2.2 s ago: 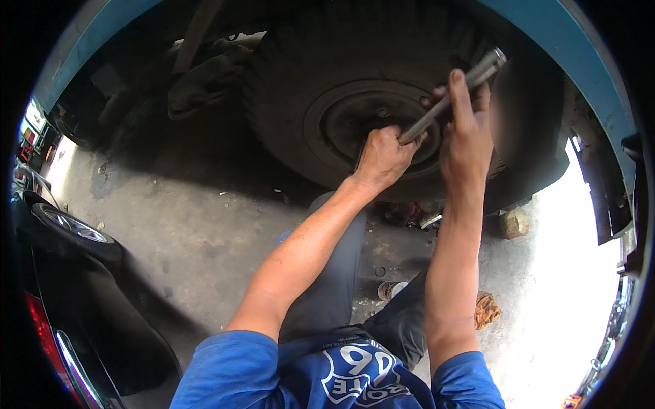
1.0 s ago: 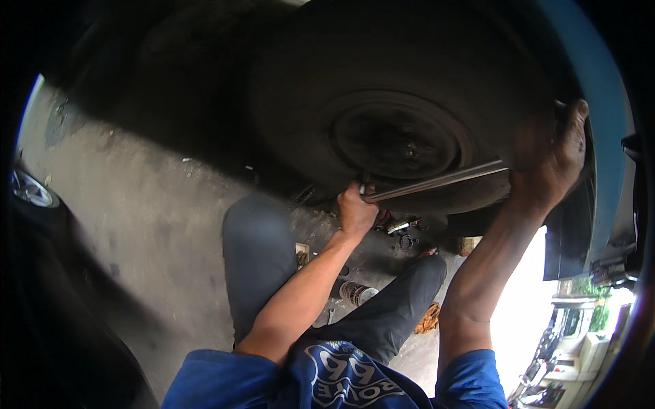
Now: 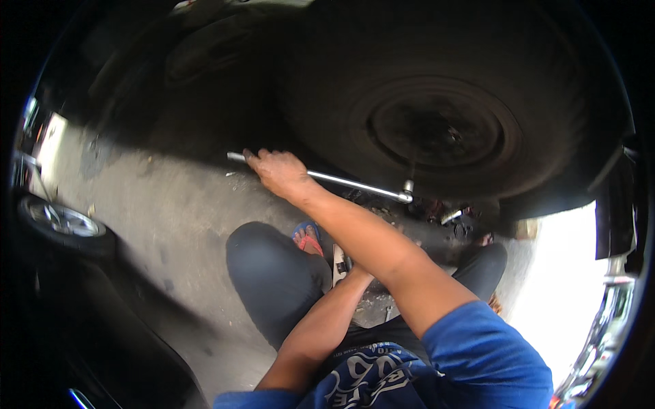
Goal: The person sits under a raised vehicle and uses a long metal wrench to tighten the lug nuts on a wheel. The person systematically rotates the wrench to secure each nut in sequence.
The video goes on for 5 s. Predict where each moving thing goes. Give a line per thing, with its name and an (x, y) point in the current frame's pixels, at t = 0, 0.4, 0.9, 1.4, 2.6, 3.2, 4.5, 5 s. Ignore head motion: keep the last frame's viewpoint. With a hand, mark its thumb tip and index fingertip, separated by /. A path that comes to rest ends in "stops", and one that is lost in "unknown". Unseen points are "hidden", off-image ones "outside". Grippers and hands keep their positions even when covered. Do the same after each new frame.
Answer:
long metal socket wrench: (336, 180) (354, 198) (353, 196) (361, 200) (442, 222) (496, 201) (428, 222) (421, 222)
left hand: (416, 236)/(402, 231) (367, 208)/(350, 203) (414, 186)/(402, 184) (422, 185)/(410, 182) (396, 169)/(400, 178) (383, 165)/(388, 169) (397, 167)/(397, 166) (407, 166)/(403, 164)
right hand: (267, 175)/(253, 160) (300, 201)/(294, 199) (334, 197)/(348, 187) (341, 195)/(342, 199) (475, 258)/(484, 251) (591, 216)/(580, 204) (480, 247)/(480, 246) (463, 244)/(460, 240)

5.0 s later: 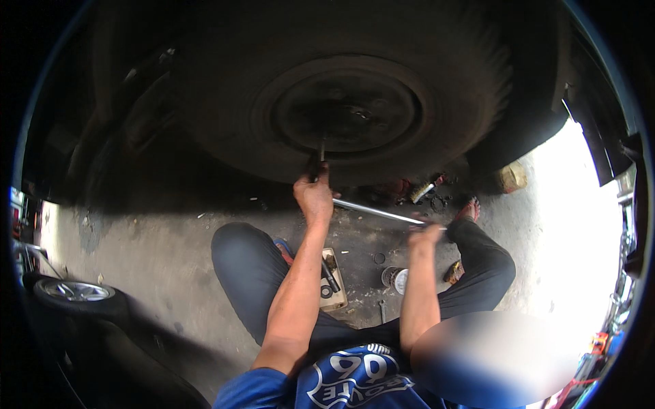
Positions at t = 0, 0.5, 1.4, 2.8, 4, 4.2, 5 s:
long metal socket wrench: (374, 212) (233, 192) (392, 209) (243, 206) (360, 213) (362, 214) (366, 212)
left hand: (328, 163)/(327, 161) (318, 168)/(322, 171) (319, 167)/(319, 170) (317, 169)/(324, 173) (320, 168)/(312, 162) (327, 169)/(318, 160) (322, 165)/(313, 154)
right hand: (436, 219)/(432, 215) (160, 206)/(124, 183) (470, 207)/(465, 205) (174, 226)/(164, 216) (419, 221)/(415, 217) (418, 223)/(416, 220) (425, 218)/(419, 215)

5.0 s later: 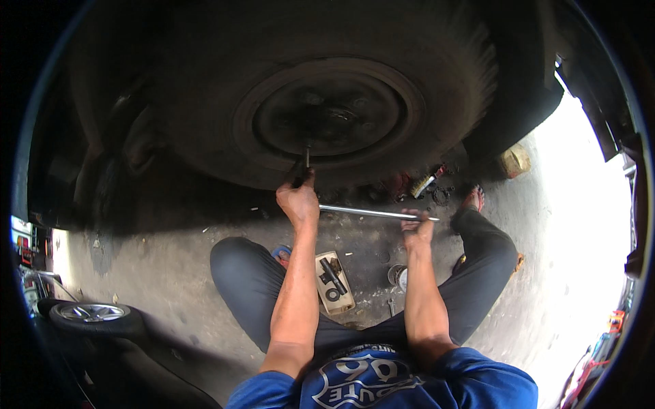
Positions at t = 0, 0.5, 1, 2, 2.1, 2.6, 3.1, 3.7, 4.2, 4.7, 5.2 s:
long metal socket wrench: (363, 213) (394, 200) (229, 201) (392, 213) (389, 215) (361, 211) (381, 205) (310, 223) (228, 244) (401, 202) (374, 210)
left hand: (311, 171)/(301, 161) (319, 166)/(310, 158) (318, 173)/(322, 173) (315, 178)/(312, 174) (314, 178)/(311, 174) (314, 170)/(307, 170) (316, 167)/(308, 160) (313, 171)/(316, 176) (315, 177)/(321, 178) (314, 171)/(313, 171) (315, 171)/(307, 164)
right hand: (427, 213)/(420, 210) (512, 195)/(492, 186) (123, 217)/(136, 207) (501, 206)/(490, 196) (489, 210)/(479, 204) (425, 214)/(418, 212) (466, 194)/(462, 192) (170, 154)/(176, 131) (139, 279)/(123, 275) (521, 192)/(511, 180) (444, 209)/(442, 205)

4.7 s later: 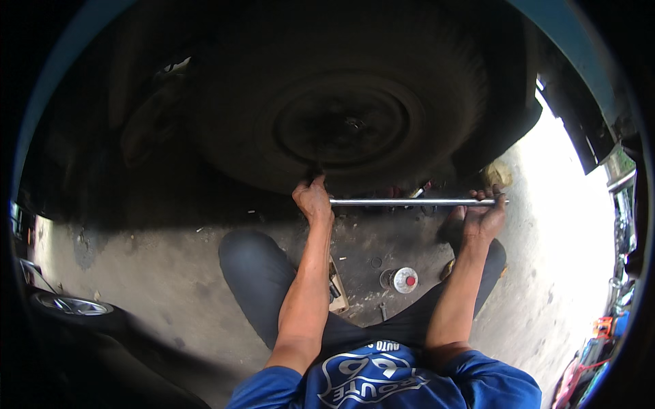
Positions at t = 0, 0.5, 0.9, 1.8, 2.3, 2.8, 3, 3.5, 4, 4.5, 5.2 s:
long metal socket wrench: (401, 202) (371, 214) (393, 202) (265, 209) (389, 213) (384, 214) (373, 216) (355, 219) (362, 216) stops
right hand: (505, 194)/(496, 184) (433, 217)/(431, 214) (489, 196)/(477, 193) (200, 233)/(174, 200) (474, 212)/(467, 201) (463, 213)/(461, 212) (436, 218)/(434, 215) (395, 226)/(393, 223) (410, 222)/(410, 219) stops

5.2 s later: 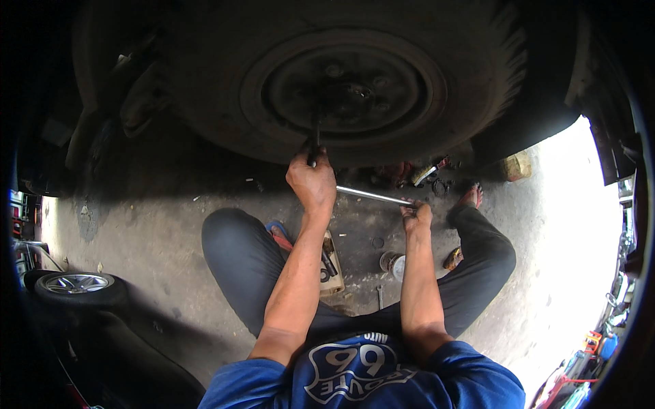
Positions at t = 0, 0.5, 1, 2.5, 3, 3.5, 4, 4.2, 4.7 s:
long metal socket wrench: (363, 194) (363, 194) (360, 194) (237, 182) (235, 189) (418, 190) (399, 194) (389, 195) (383, 195)
left hand: (319, 149)/(311, 140) (320, 148)/(311, 139) (319, 147)/(311, 139) (316, 153)/(324, 155) (314, 154)/(319, 153) (327, 149)/(319, 144) (323, 150)/(314, 142) stops
right hand: (417, 203)/(417, 200) (416, 204)/(417, 200) (414, 202)/(415, 199) (157, 203)/(155, 198) (148, 218)/(129, 201) (525, 195)/(519, 183) (489, 197)/(486, 190) (474, 201)/(478, 190) (464, 200)/(459, 197)

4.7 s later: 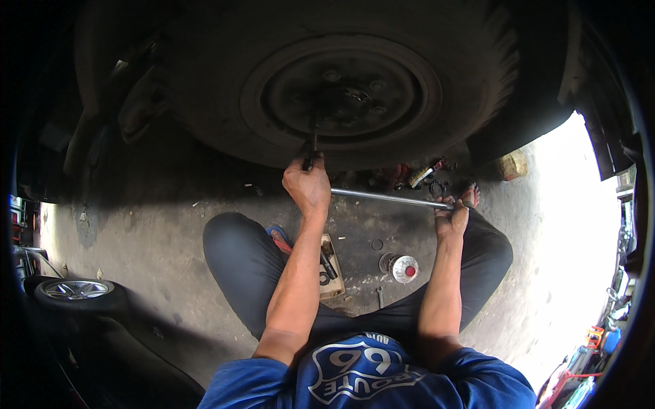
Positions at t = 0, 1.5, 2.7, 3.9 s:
long metal socket wrench: (381, 197) (229, 210) (369, 192) (375, 150)
left hand: (319, 155)/(310, 149) (320, 156)/(326, 159) (323, 152)/(313, 143) (314, 154)/(316, 158)
right hand: (460, 200)/(456, 197) (155, 238)/(132, 224) (424, 190)/(417, 188) (393, 129)/(394, 94)

